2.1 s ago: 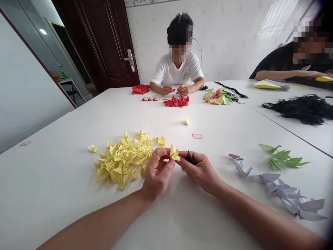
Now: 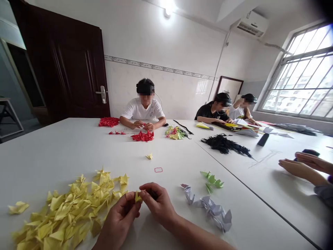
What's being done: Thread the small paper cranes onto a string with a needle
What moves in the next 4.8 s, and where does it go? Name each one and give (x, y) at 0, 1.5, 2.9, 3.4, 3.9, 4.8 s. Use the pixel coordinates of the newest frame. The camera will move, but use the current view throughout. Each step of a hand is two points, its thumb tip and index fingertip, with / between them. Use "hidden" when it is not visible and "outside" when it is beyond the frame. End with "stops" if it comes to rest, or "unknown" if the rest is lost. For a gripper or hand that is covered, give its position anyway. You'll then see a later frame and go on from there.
black thread snips: hidden (139, 171) (150, 198) (143, 197) (142, 197) hidden
small yellow paper crane: (138, 198) (154, 165) stops
small yellow paper crane: (123, 180) (125, 180) (134, 197) (133, 198) (133, 197) hidden
left hand: (141, 201)/(141, 198) (151, 235)/(159, 233) (136, 197)/(136, 195) (134, 196)/(134, 193) (134, 196)/(134, 193) outside/(165, 246)
right hand: (141, 192)/(140, 193) (130, 173)/(132, 176) (141, 196)/(139, 196) (140, 198)/(139, 200) (140, 198)/(138, 201) unknown

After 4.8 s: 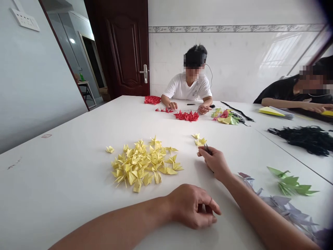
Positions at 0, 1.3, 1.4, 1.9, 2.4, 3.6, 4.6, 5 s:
black thread snips: hidden (213, 180) (210, 167) (207, 173) (206, 174) (214, 159) (215, 156) (210, 155)
small yellow paper crane: (176, 167) (191, 167) (190, 166) (189, 167) (190, 167) (199, 157) (196, 145) (196, 145)
small yellow paper crane: (171, 160) hidden hidden hidden hidden hidden hidden (184, 162)
left hand: (213, 217)/(226, 216) (193, 166)/(192, 163) (191, 166)/(190, 162) (191, 166)/(190, 162) (193, 166)/(192, 163) (198, 172)/(196, 164) (192, 159)/(191, 154) (180, 160)/(185, 155)

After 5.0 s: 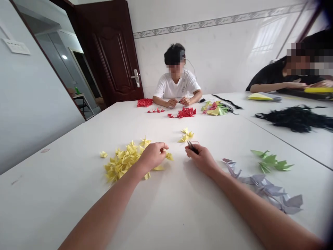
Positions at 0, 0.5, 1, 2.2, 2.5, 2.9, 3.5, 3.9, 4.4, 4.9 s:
black thread snips: (193, 148) (190, 154) (188, 149) (185, 159) (184, 158) (183, 158) (187, 157) (195, 147) (194, 152) (185, 162)
small yellow paper crane: (169, 157) (177, 155) (176, 151) (175, 155) (175, 155) (176, 156) (176, 156) (183, 142) (186, 145) (186, 145)
left hand: (166, 155)/(170, 150) (176, 153)/(178, 146) (178, 153)/(176, 150) (177, 155)/(175, 151) (177, 155)/(175, 152) (176, 156)/(175, 153) (177, 157)/(177, 155) (174, 154)/(175, 152) (165, 159)/(170, 155) (166, 167)/(172, 164)
right hand: (187, 150)/(186, 151) (180, 154)/(179, 157) (184, 148)/(181, 153) (180, 157)/(180, 163) (180, 157)/(180, 163) (180, 157)/(180, 164) (179, 158)/(179, 151) (188, 146)/(186, 144) (186, 151)/(186, 153) (177, 164)/(179, 163)

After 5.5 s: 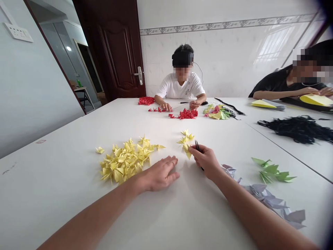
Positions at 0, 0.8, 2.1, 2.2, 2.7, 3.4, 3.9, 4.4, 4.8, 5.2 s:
small yellow paper crane: (188, 152) (187, 151) (186, 153) (186, 151) (186, 154) (186, 154) (185, 154) (185, 153) (183, 152) (174, 149)
left hand: (180, 174)/(179, 161) outside/(217, 206) (208, 244)/(217, 215) outside/(213, 219) outside/(161, 220) (62, 200)/(72, 178) (24, 166)/(23, 154) (78, 133)/(79, 126) (187, 156)/(185, 150) (180, 151)/(177, 148)
right hand: (188, 147)/(190, 152) (189, 147)/(189, 151) (187, 149)/(189, 153) (188, 150)/(188, 153) (187, 150)/(189, 154) (187, 151)/(188, 154) (185, 150)/(188, 153) (185, 149)/(188, 153) (186, 148)/(185, 152) (186, 150)/(182, 152)

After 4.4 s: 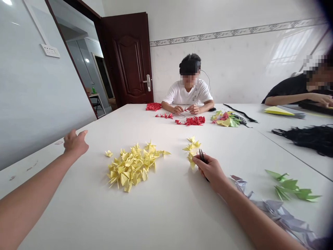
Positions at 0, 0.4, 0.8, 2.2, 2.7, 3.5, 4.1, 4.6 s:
black thread snips: (203, 160) (202, 164) hidden (192, 167) (193, 168) (211, 156) (210, 155) (198, 164)
small yellow paper crane: (191, 160) (189, 160) (180, 156) (182, 161) (182, 160) (197, 151) (202, 152) (202, 151)
small yellow paper crane: (164, 153) (164, 153) (164, 153) (164, 153) (164, 153) (164, 153) (166, 152) (177, 150)
left hand: (92, 137)/(93, 129) (193, 164)/(192, 157) (186, 158)/(183, 155) (186, 161)/(185, 157) (185, 162)/(185, 158) (185, 164)/(185, 157) (159, 154)/(168, 151) (174, 151)/(174, 144)
right hand: (192, 157)/(194, 161) (192, 156)/(192, 160) (192, 157)/(188, 159) (187, 163)/(183, 162) (187, 163)/(183, 165) (200, 153)/(200, 152) (201, 153)/(201, 153) (190, 159)/(187, 157)

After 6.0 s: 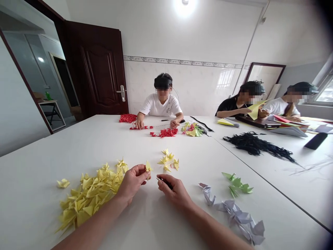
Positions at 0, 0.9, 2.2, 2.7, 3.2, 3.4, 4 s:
black thread snips: (166, 183) hidden hidden hidden (181, 168) (180, 167) (175, 175)
small yellow paper crane: (148, 169) (156, 173) (156, 173) (157, 173) (171, 167) (171, 174) hidden
small yellow paper crane: hidden hidden hidden (131, 176) (132, 177) (133, 177) (153, 183)
left hand: (152, 170)/(150, 170) (158, 176)/(160, 171) (159, 176)/(159, 172) (159, 176)/(157, 172) (141, 167)/(144, 162) (132, 173)/(138, 171) (148, 181)/(151, 183)
right hand: (159, 179)/(155, 177) (158, 176)/(157, 184) (157, 178)/(157, 183) (158, 180)/(160, 177) (172, 166)/(174, 164) (172, 167)/(173, 166) (167, 175)/(167, 172)

